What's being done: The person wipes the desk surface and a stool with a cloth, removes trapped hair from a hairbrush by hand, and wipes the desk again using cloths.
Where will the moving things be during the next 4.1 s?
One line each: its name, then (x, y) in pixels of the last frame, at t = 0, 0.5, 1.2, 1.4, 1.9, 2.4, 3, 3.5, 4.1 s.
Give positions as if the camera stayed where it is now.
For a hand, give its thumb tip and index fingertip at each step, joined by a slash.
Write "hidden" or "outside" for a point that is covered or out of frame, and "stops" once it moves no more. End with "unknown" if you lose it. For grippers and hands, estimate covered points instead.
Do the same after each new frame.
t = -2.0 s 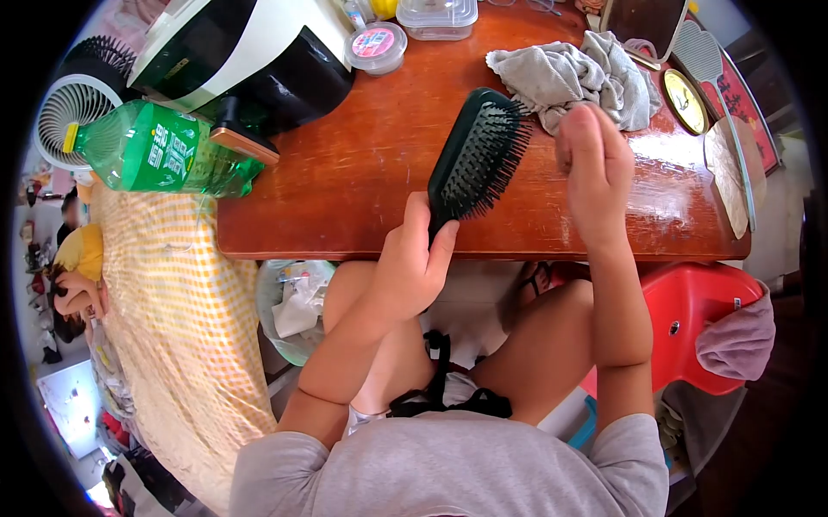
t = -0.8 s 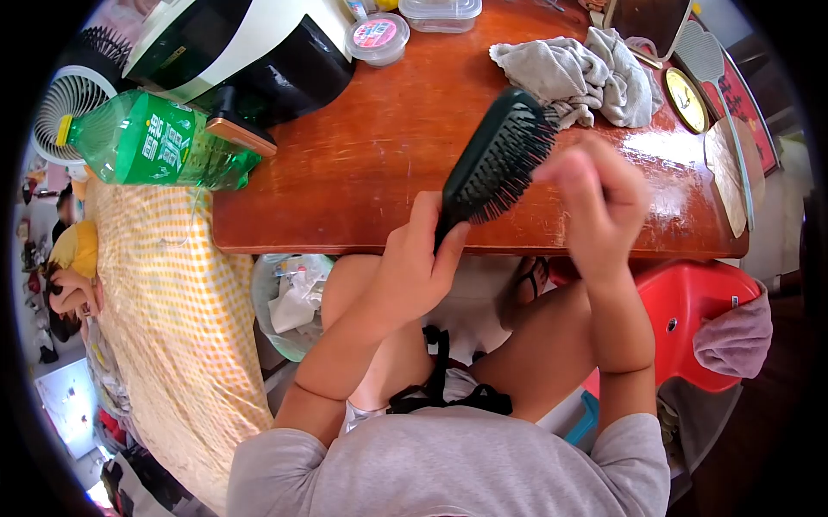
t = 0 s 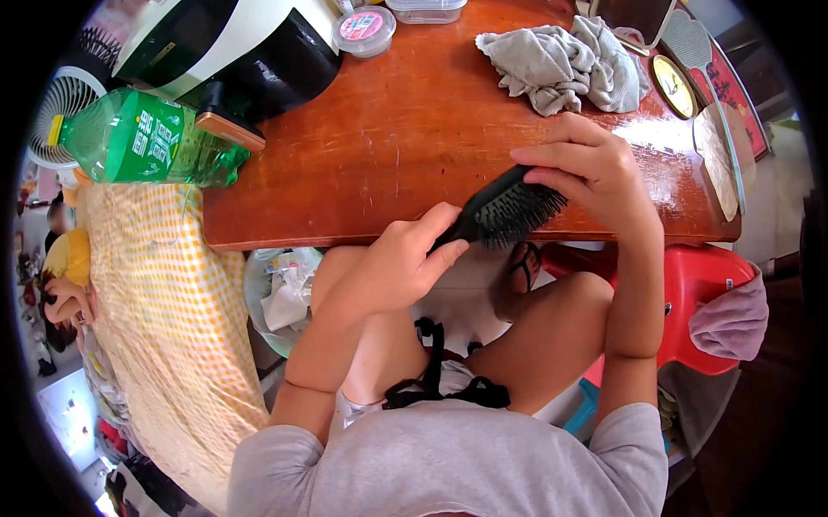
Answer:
dark green paddle hairbrush: (507, 209) (506, 184) (469, 137) (463, 135) (474, 145) (471, 140) (471, 141) (484, 147) (474, 148)
left hand: (460, 247)/(454, 226) (459, 237)/(453, 221) (437, 208)/(435, 190) (444, 201)/(446, 184) (453, 200)/(461, 187) (450, 207)/(448, 199) (447, 207)/(452, 188) (455, 218)/(459, 193) (450, 216)/(451, 192)
right hand: (533, 189)/(524, 158) (544, 137)/(547, 140) (542, 121)/(551, 108) (508, 132)/(507, 165) (566, 109)/(529, 138) (591, 90)/(573, 108) (608, 93)/(585, 120) (540, 157)/(542, 158) (510, 164)/(512, 160)

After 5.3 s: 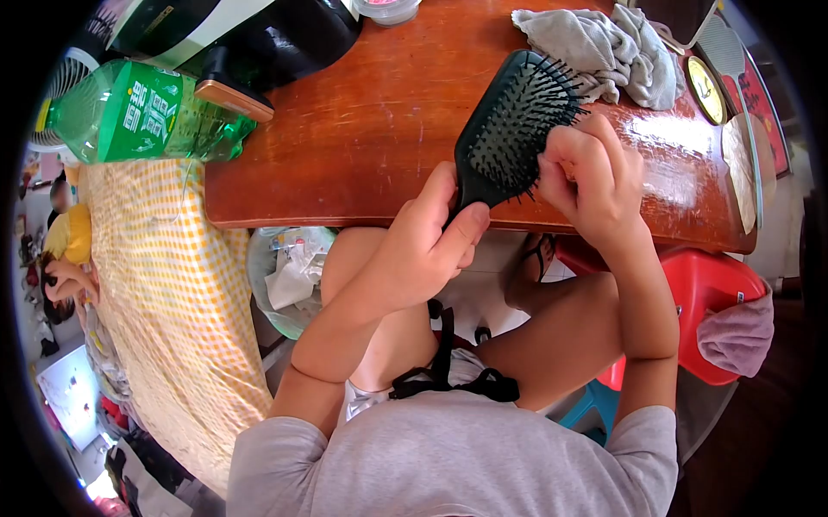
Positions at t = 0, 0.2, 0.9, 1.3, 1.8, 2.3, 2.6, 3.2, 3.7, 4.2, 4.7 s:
dark green paddle hairbrush: (515, 132) (517, 131) (515, 129) (510, 126) (509, 123) (507, 124) (500, 118) stops
small clump of dark hair: hidden (606, 177) hidden hidden (621, 165) (592, 179) (575, 187) (628, 170) hidden hidden hidden
left hand: (484, 209)/(476, 199) (480, 212)/(482, 174) (480, 206)/(470, 185) (482, 203)/(479, 178) (473, 196)/(490, 169) (474, 198)/(488, 174) (483, 198)/(481, 164) (467, 190)/(482, 166) (467, 190)/(486, 173) (475, 193)/(477, 172) (475, 200)/(464, 184)
right hand: (543, 155)/(546, 141) (564, 154)/(580, 145) (559, 148)/(593, 138) (660, 112)/(622, 133) (570, 145)/(585, 136) (540, 172)/(551, 154) (525, 166)/(539, 155) (631, 117)/(613, 103) (525, 172)/(535, 159) (620, 109)/(588, 126) (521, 154)/(530, 143)

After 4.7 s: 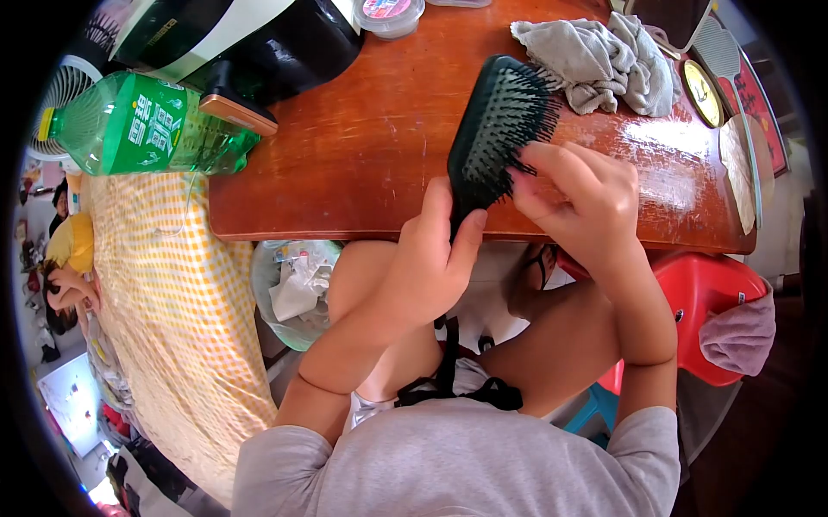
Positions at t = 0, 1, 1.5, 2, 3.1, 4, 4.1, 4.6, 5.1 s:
dark green paddle hairbrush: (498, 132) (543, 158) (530, 120) (487, 229) (485, 151) (471, 148) (472, 150) (465, 132) (462, 153)
left hand: (478, 215)/(468, 198) (494, 215)/(496, 183) (476, 51)/(508, 87) (483, 152)/(526, 179) (461, 122)/(485, 126) (470, 129)/(453, 114) (475, 132)/(455, 117) (479, 130)/(447, 108) (459, 105)/(451, 116)
right hand: (523, 170)/(532, 159) (598, 109)/(549, 147) (519, 127)/(505, 110) (492, 180)/(483, 177) (504, 190)/(504, 163) (494, 173)/(505, 155) (501, 160)/(511, 148) (501, 160)/(497, 148) (492, 146)/(485, 134)

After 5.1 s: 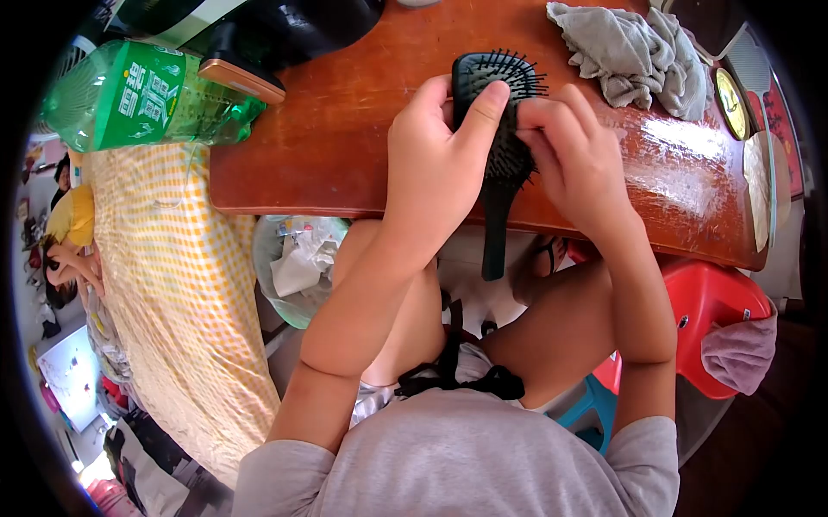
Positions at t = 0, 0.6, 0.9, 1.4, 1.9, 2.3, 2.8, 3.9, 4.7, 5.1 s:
dark green paddle hairbrush: (499, 136) (487, 109) (472, 112) (466, 89) (466, 89) (466, 89) (466, 89) (466, 89) (466, 89) (469, 105)
small clump of dark hair: hidden hidden hidden hidden hidden hidden (529, 110) hidden (300, 237) hidden
left hand: (497, 82)/(484, 92) (506, 87)/(474, 77) (487, 73)/(444, 72) (535, 40)/(517, 7) (460, 4)/(496, 26) (569, 57)/(551, 44) (524, 95)/(533, 73) (520, 70)/(568, 69) (280, 281)/(272, 268) (482, 82)/(409, 54)
right hand: (527, 131)/(522, 117) (528, 113)/(547, 104) (647, 69)/(643, 127) (579, 73)/(512, 33) (533, 168)/(513, 70) (613, 73)/(536, 43) (593, 92)/(550, 36) (558, 130)/(570, 17) (601, 93)/(579, 62) (474, 134)/(508, 70)

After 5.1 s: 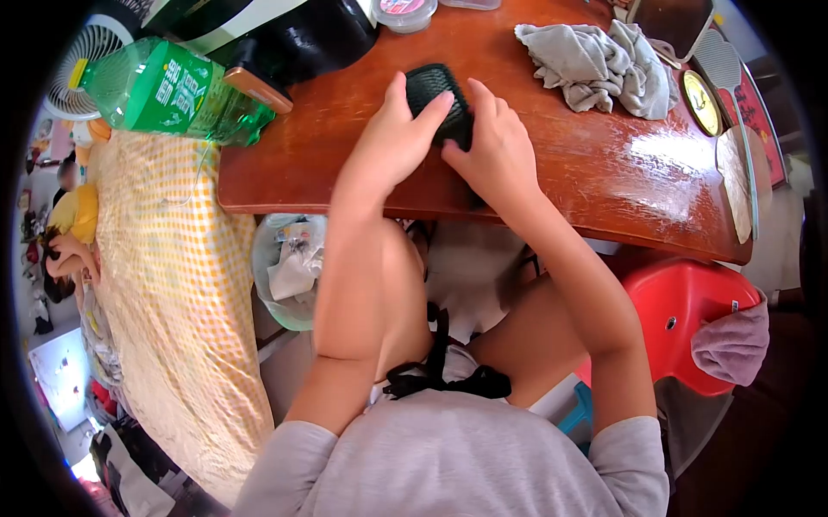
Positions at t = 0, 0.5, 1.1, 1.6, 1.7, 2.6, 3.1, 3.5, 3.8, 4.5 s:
dark green paddle hairbrush: (440, 110) (481, 85) (494, 93) (481, 106) (486, 103) (495, 116) (483, 104) (462, 96) (500, 97) (479, 99)
left hand: (451, 92)/(396, 74) (450, 73)/(480, 87) (475, 113)/(488, 96) (493, 89)/(482, 103) (483, 80)/(482, 97) (466, 80)/(492, 93) (472, 95)/(478, 68) (441, 76)/(453, 55) (470, 74)/(498, 84) (484, 79)/(466, 73)
right hand: (450, 139)/(477, 83) (498, 127)/(509, 101) (520, 128)/(521, 111) (489, 125)/(505, 120) (490, 124)/(507, 105) (505, 94)/(506, 67) (489, 126)/(491, 114) (465, 152)/(478, 153) (509, 107)/(531, 73) (489, 117)/(514, 76)

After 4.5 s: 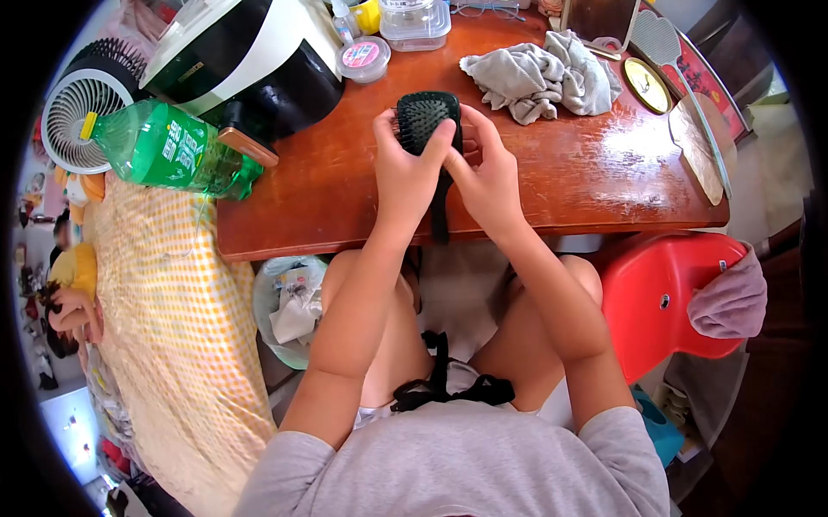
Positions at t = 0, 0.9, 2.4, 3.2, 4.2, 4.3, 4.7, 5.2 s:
dark green paddle hairbrush: (428, 132) (441, 139) outside outside stops
crumpled light grey cloth: (515, 79) (515, 79) (515, 79) (472, 106) (411, 137) (532, 145) (491, 164) (528, 154)
crumpled light grey cloth: (583, 75) (583, 75) hidden (570, 108) (643, 172) stops
left hand: (431, 114)/(418, 112) (429, 101)/(405, 77) (471, 176)/(461, 122) (510, 121)/(513, 94) (436, 165)/(432, 129) (540, 186)/(555, 152) (485, 213)/(505, 182) (535, 200)/(553, 171)
right hand: (441, 145)/(457, 107) (441, 151)/(449, 108) outside (576, 130)/(572, 102) (647, 181)/(659, 166) stops

